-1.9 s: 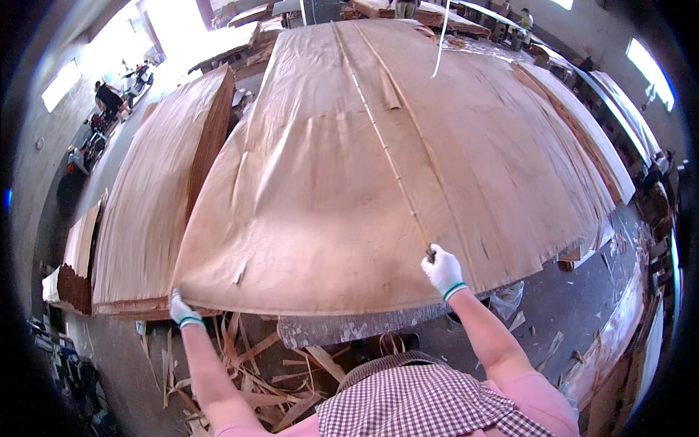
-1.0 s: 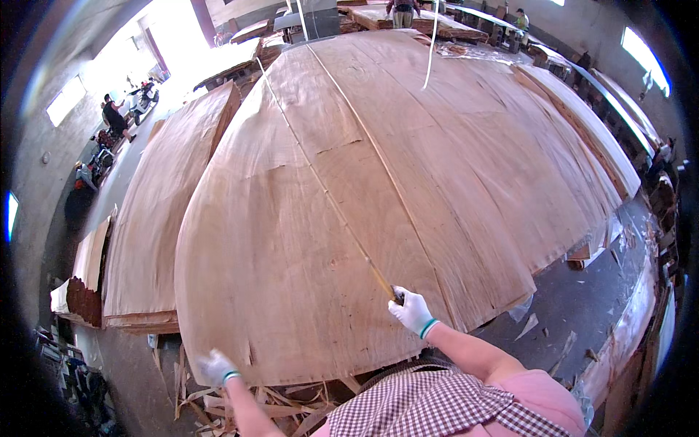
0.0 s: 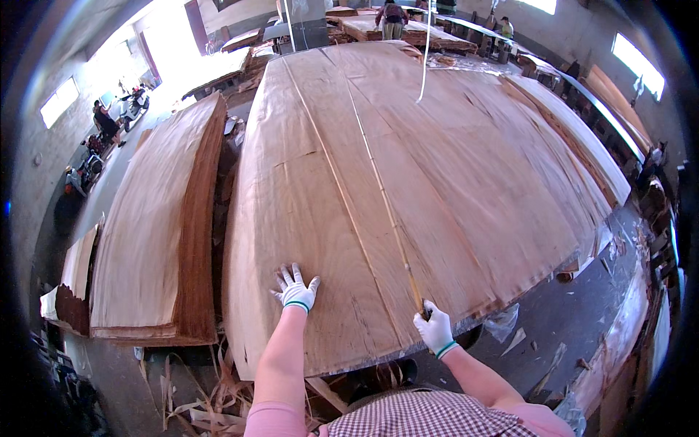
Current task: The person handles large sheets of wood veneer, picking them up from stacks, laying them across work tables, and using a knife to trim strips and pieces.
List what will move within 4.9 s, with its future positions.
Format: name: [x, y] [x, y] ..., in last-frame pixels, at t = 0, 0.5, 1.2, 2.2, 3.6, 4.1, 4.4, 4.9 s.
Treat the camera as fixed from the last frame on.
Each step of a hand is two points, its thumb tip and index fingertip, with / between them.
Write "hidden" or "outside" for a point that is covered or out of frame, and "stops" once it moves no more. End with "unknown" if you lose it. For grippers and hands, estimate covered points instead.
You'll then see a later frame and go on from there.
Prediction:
large veneer sheet: [322, 208] [330, 214] [309, 235] stops
long bamboo stick: [380, 186] [372, 208] [390, 258] stops
black-handled knife: [426, 314] [389, 329] outside outside outside outside outside outside
left hand: [317, 279]/[292, 265] [312, 278]/[288, 264] [327, 351]/[341, 329] [328, 350]/[339, 326] [215, 382]/[228, 381] [156, 382]/[162, 379] [152, 394]/[159, 391] [154, 360]/[160, 359]
right hand: [417, 316]/[421, 306] [384, 332]/[391, 316] outside outside outside outside outside outside

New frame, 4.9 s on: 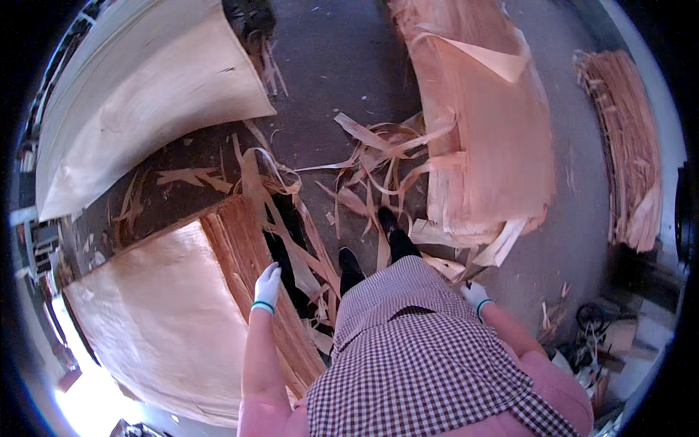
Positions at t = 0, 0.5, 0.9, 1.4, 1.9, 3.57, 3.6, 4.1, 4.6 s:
black-handled knife: [467, 285] [451, 262] [468, 211] [442, 192] hidden hidden hidden outside outside
long curled veneer strip: [491, 60] [491, 60] [491, 60] [491, 60] [491, 60] outside outside outside [418, 12]
bunch of torn veneer ribbons: hidden hidden hidden hidden hidden [344, 1] [346, 3] outside outside
left hand: [279, 272]/[279, 265] [293, 318]/[290, 320] [274, 231]/[277, 223] [275, 211]/[276, 209] [280, 161]/[282, 160] [316, 12]/[330, 11] [318, 14]/[332, 15] [302, 65]/[286, 55] [412, 5]/[413, 1]
right hand: [460, 285]/[463, 288] [445, 262]/[445, 268] [462, 190]/[456, 196] [442, 190]/[441, 198] [439, 238]/[445, 238] [412, 25]/[404, 37] [411, 17]/[403, 31] outside outside

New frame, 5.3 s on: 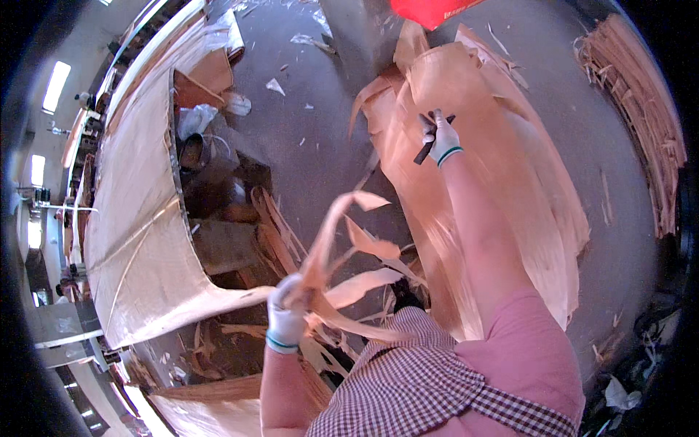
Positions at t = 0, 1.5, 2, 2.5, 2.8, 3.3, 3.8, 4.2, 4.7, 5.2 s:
black-handled knife: [430, 142] [303, 261] [253, 255] [168, 242] [83, 297] [87, 364] [103, 340] [108, 293] [131, 300] [109, 288]
long curled veneer strip: [437, 98] [232, 253] [396, 189] [334, 135] [160, 188] [165, 320] [114, 319] [132, 328] [131, 328] [125, 289]
bunch of torn veneer ribbons: [317, 279] [165, 362] [270, 305] hidden hidden hidden hidden hidden hidden hidden
left hand: [304, 287]/[307, 280] [143, 356]/[139, 336] [254, 385]/[256, 386] [237, 374]/[239, 368] [188, 380]/[196, 373] [117, 369]/[118, 341] [122, 375]/[120, 369] [110, 367]/[108, 365] [96, 350]/[94, 348] [91, 315]/[89, 313]
right hand: [441, 111]/[434, 117] [303, 284]/[291, 261] [370, 203]/[376, 195] [170, 248]/[158, 230] [84, 297]/[78, 295] [83, 357]/[82, 356] [102, 338]/[99, 341] [110, 300]/[110, 294] [133, 308]/[134, 303] [110, 290]/[110, 288]

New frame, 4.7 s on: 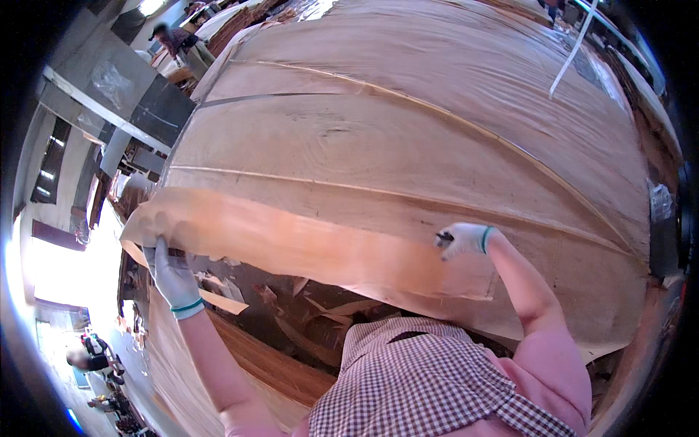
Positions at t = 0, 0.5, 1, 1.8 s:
black-handled knife: [444, 238] [427, 168] [398, 145] [296, 123]
long curled veneer strip: [289, 240] [288, 143] [309, 140] [282, 123]
left hand: [162, 242]/[153, 226] [202, 128]/[199, 119] [274, 140]/[271, 118] [296, 139]/[287, 129]
right hand: [443, 259]/[439, 247] [417, 168]/[421, 168] [400, 145]/[399, 141] [299, 127]/[307, 127]

